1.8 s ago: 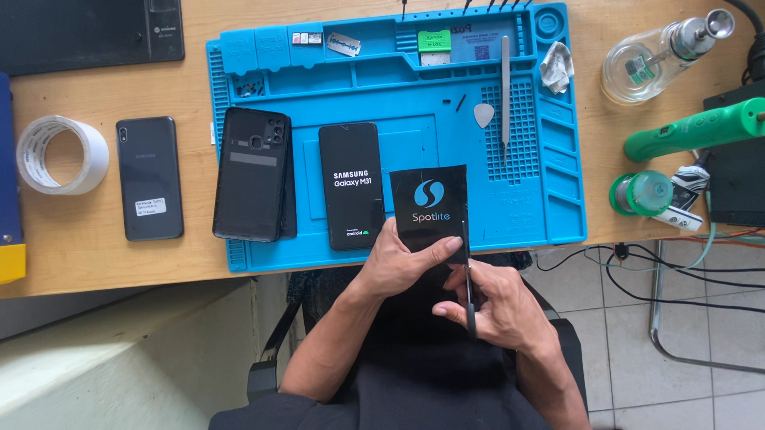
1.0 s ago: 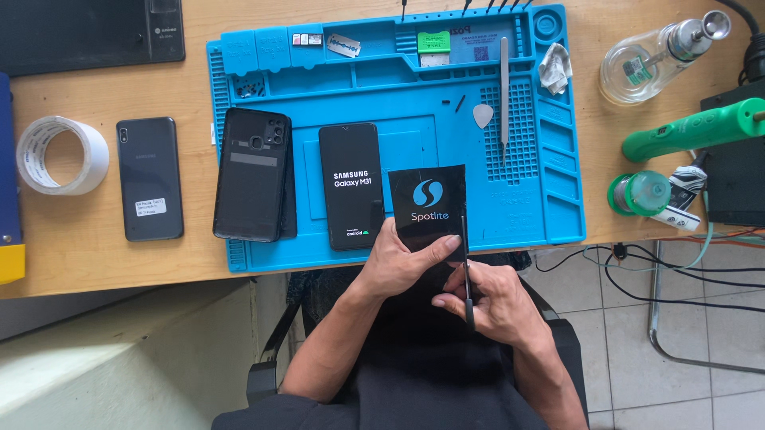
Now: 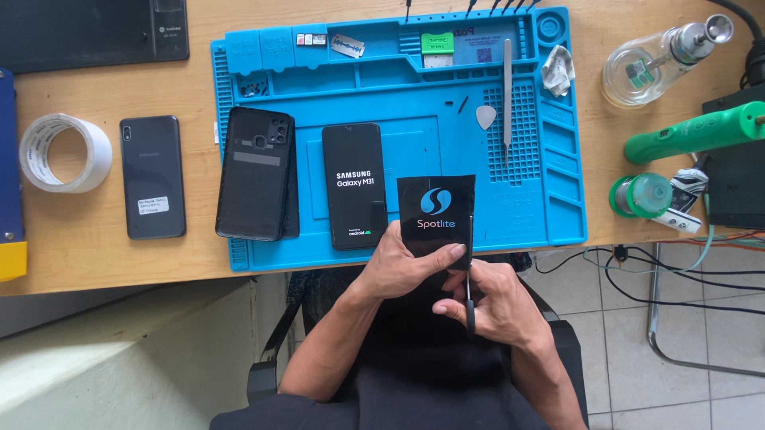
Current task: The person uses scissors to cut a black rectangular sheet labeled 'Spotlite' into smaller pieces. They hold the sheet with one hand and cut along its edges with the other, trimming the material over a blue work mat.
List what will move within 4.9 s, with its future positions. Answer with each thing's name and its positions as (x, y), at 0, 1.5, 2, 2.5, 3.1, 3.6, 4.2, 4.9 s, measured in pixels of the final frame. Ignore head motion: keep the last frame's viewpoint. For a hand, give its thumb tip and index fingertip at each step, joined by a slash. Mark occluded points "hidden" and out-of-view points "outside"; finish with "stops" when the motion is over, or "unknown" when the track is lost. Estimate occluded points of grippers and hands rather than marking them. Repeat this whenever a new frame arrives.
black-handled scissors: (470, 275) (537, 254) (566, 256) (548, 265) (525, 249) (524, 256) (490, 251) (514, 255)
black Spotlite sheet: (436, 222) (439, 224) (451, 253) (434, 296) (441, 279) (434, 275) (430, 288) (427, 279)
thin black strip: hidden hidden hidden hidden (481, 248) (471, 258) (468, 290) (460, 278)
left hand: (464, 242)/(460, 250) (457, 246)/(464, 234) (457, 274)/(463, 250) (443, 297)/(449, 283) (453, 281)/(454, 264) (436, 292)/(441, 242) (432, 292)/(449, 288) (433, 284)/(438, 266)
right hand: (437, 303)/(447, 287) (481, 274)/(497, 256) (493, 261)/(515, 261) (526, 299)/(507, 265) (478, 270)/(487, 252) (463, 269)/(476, 265) (481, 291)/(464, 276) (456, 291)/(470, 276)

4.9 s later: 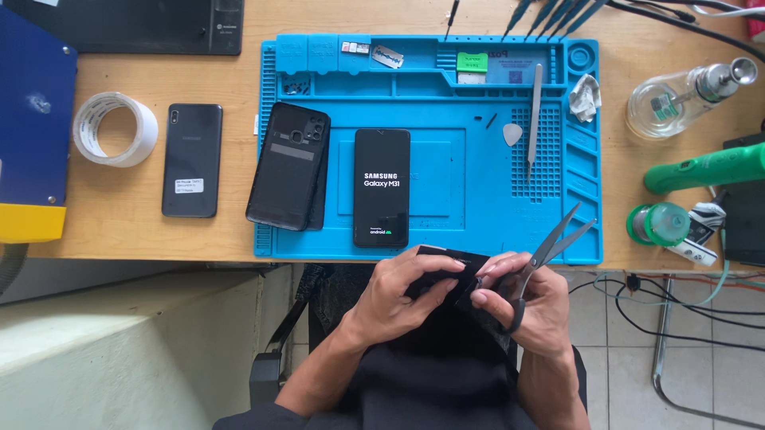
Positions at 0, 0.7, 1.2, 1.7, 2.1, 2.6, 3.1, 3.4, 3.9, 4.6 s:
black-handled scissors: (533, 264) (509, 280) (518, 274) (516, 270) (516, 249) stops
black Spotlite sheet: (448, 277) (435, 261) (439, 248) (444, 251) (450, 230) (453, 229) (466, 219) stops
thin black strip: (478, 282) (477, 255) (475, 235) (478, 243) hidden hidden hidden hidden hidden hidden
left hand: (453, 283)/(460, 264) (450, 261)/(447, 226) (453, 253)/(452, 217) (458, 260)/(461, 219) (466, 238)/(472, 203) (474, 229)/(481, 219) (489, 229)/(494, 225) stops
right hand: (473, 294)/(488, 281) (474, 321)/(480, 269) (504, 306)/(514, 262) (530, 288)/(519, 263) (526, 268)/(527, 248) (535, 262)/(529, 250) (529, 277)/(536, 251) (525, 284)/(532, 250) (515, 288)/(530, 249) (524, 279)/(537, 260)

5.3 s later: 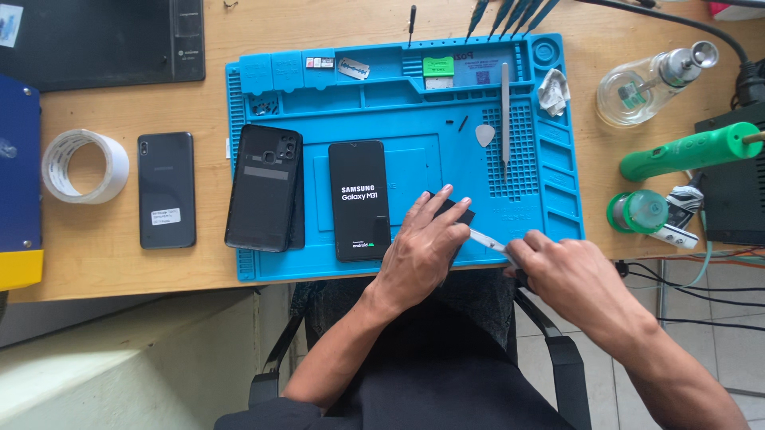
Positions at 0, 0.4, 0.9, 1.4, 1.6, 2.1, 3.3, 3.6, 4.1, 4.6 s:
black-handled scissors: (504, 250) (522, 224) (495, 191) (509, 242) (505, 246) (499, 244) (491, 240) (474, 250) (490, 250) (479, 252)
thin black strip: hidden (451, 220) (436, 230) (440, 252) (435, 257) (434, 276) (436, 268) (417, 261) (437, 283) (433, 282)
left hand: (467, 238)/(467, 234) (443, 227)/(443, 225) (427, 227)/(428, 224) (431, 246)/(432, 243) (423, 250)/(427, 249) (423, 266)/(425, 270) (425, 266)/(426, 267) (407, 261)/(405, 257) (431, 287)/(434, 292) (430, 288)/(429, 270)
right hand: (509, 271)/(520, 257) (528, 262)/(543, 247) (509, 225)/(503, 191) (444, 258)/(482, 255) (432, 267)/(473, 258) (443, 282)/(477, 263) (442, 267)/(471, 250) (438, 296)/(452, 255) (449, 277)/(469, 263) (437, 280)/(457, 261)

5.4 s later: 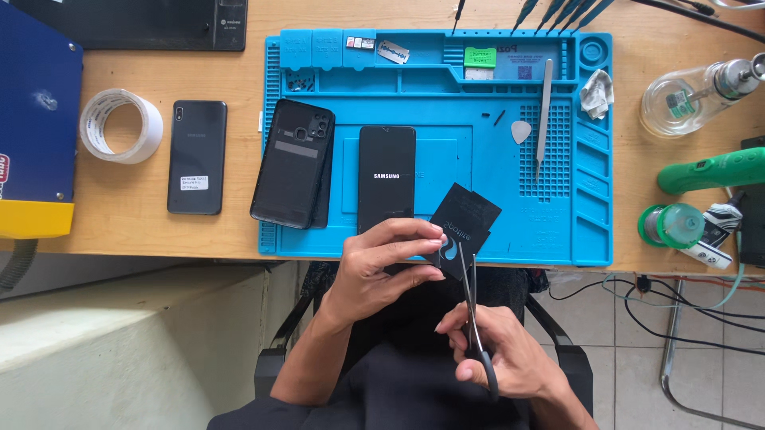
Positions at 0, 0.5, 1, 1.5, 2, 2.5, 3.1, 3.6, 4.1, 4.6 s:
black-handled scissors: (471, 313) (455, 322) (454, 320) (453, 317) (453, 315) (454, 315) (455, 315) (454, 316) (452, 318) (450, 321)
left hand: (440, 274)/(440, 244) (446, 287)/(432, 246) (438, 269)/(427, 239) (436, 263)/(427, 239) (437, 268)/(429, 240) (441, 268)/(434, 241) (442, 271)/(436, 242) (443, 277)/(433, 244) (433, 279)/(424, 238) (432, 267)/(425, 230)
right hand: (458, 370)/(443, 337) (437, 383)/(426, 346) (434, 380)/(428, 345) (431, 368)/(428, 343) (429, 364)/(430, 342) (436, 373)/(425, 340) (434, 369)/(426, 343) (434, 368)/(429, 347) (432, 367)/(428, 349) (432, 374)/(424, 353)

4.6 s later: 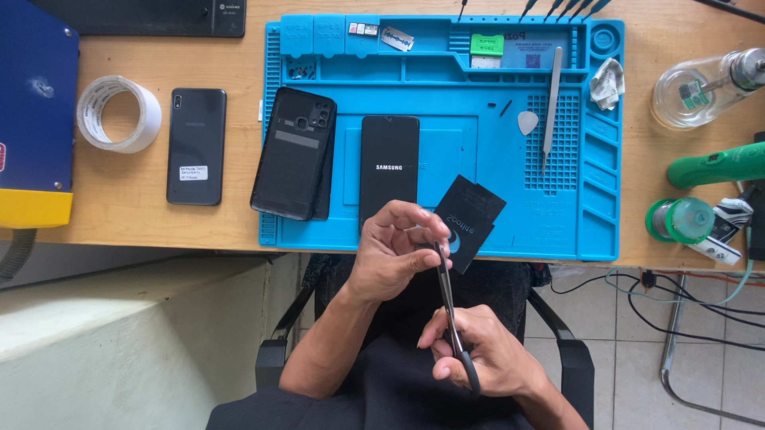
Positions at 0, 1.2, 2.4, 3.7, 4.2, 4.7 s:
thin black strip: (438, 250) (439, 253) (453, 252) (445, 247) stops
left hand: (434, 260)/(427, 223) (434, 264)/(436, 231) (449, 273)/(457, 244) (442, 263)/(449, 244) stops
right hand: (432, 369)/(424, 347) (435, 371)/(424, 347) (433, 354)/(434, 343) (438, 355)/(433, 346) (430, 353)/(437, 348) (440, 358)/(436, 345)

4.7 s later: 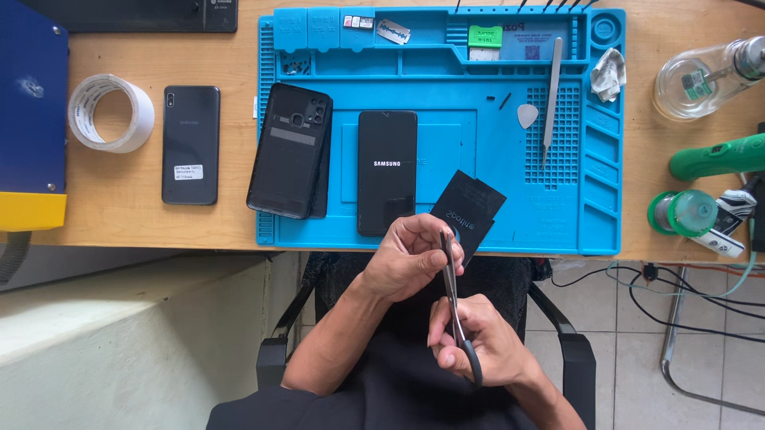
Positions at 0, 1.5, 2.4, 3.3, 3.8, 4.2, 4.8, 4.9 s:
left hand: (440, 260)/(448, 238) (441, 253)/(446, 246) (443, 261)/(450, 252) (446, 273)/(453, 260) (440, 259)/(458, 250) (444, 257)/(452, 251) (449, 264)/(455, 256) (448, 265)/(457, 257)
right hand: (440, 357)/(436, 344) (430, 353)/(436, 343) (431, 361)/(435, 348) (430, 359)/(437, 350) (425, 360)/(437, 352) (436, 366)/(441, 352) stops

